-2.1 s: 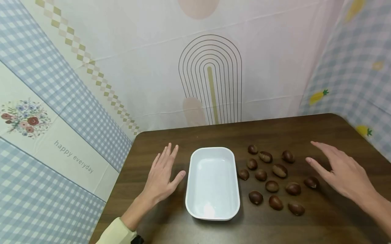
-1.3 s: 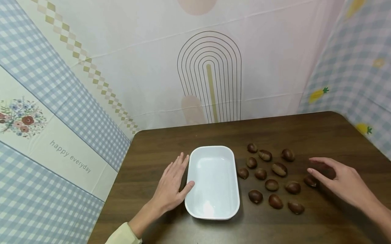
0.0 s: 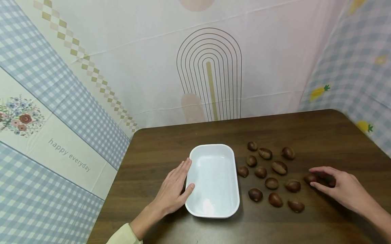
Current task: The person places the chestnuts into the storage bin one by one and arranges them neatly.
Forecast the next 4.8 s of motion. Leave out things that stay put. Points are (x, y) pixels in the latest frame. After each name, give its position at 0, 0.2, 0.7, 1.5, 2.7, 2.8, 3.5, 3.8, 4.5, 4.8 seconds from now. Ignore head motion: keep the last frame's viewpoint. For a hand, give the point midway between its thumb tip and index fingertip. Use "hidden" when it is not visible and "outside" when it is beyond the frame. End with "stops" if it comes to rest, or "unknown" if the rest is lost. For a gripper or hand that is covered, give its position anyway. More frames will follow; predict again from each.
brown chestnut: (310, 179) (310, 179) (310, 179) (305, 164) (244, 143) (241, 144) (215, 162) (206, 176) (198, 200) (198, 204)
right hand: (311, 178) (311, 178) (311, 179) (305, 164) (245, 145) (241, 145) (216, 163) (207, 176) (199, 200) (198, 204)

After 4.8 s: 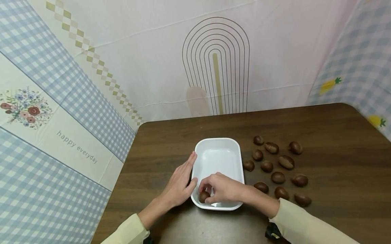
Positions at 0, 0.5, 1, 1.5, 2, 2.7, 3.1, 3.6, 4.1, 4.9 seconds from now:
right hand: (205, 197) (204, 199) (204, 200) (206, 179) (223, 144) (259, 132) (274, 139) (283, 151) (286, 156) (287, 159)

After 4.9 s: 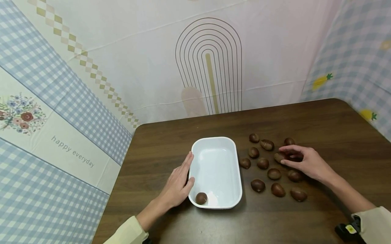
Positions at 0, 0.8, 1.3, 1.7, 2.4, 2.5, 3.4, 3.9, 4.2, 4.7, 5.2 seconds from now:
large oval brown chestnut: (281, 159) (281, 158) (281, 157) (282, 155) (277, 147) (275, 146) (245, 145) (228, 150) (222, 154) (214, 158) (206, 164)
right hand: (282, 155) (282, 157) (282, 156) (282, 153) (277, 146) (274, 145) (244, 144) (229, 150) (222, 153) (214, 157) (206, 163)

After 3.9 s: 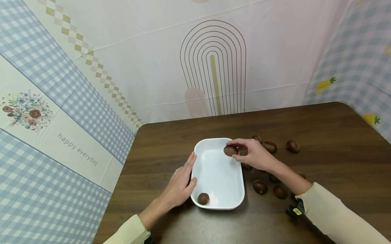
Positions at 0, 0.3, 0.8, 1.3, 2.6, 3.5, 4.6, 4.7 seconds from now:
large oval brown chestnut: (231, 151) (224, 155) (216, 159) (208, 164) (204, 183) (204, 187) stops
right hand: (231, 150) (224, 154) (216, 158) (208, 163) (205, 183) (204, 186) (212, 154) (215, 151)

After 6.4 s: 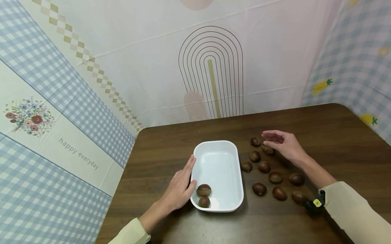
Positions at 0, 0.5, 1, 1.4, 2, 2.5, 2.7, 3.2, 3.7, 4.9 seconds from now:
elongated brown chestnut: (268, 149) (268, 149) (268, 150) (268, 148) (268, 148) (268, 146) (267, 144) (265, 139) (254, 137) (226, 151)
right hand: (264, 138) (265, 143) (266, 147) (266, 147) (265, 148) (266, 145) (265, 143) (263, 138) (252, 137) (225, 151)

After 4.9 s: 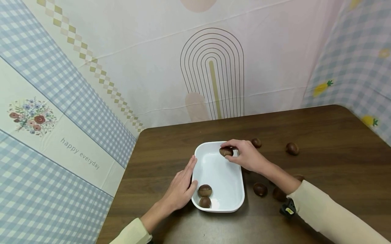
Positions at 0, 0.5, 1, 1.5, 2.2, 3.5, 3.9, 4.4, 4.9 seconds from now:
elongated brown chestnut: (226, 152) (217, 158) (211, 165) (207, 171) (205, 178) stops
right hand: (225, 151) (215, 158) (209, 164) (206, 171) (203, 177) (211, 150) (233, 134) (260, 130) (276, 136)

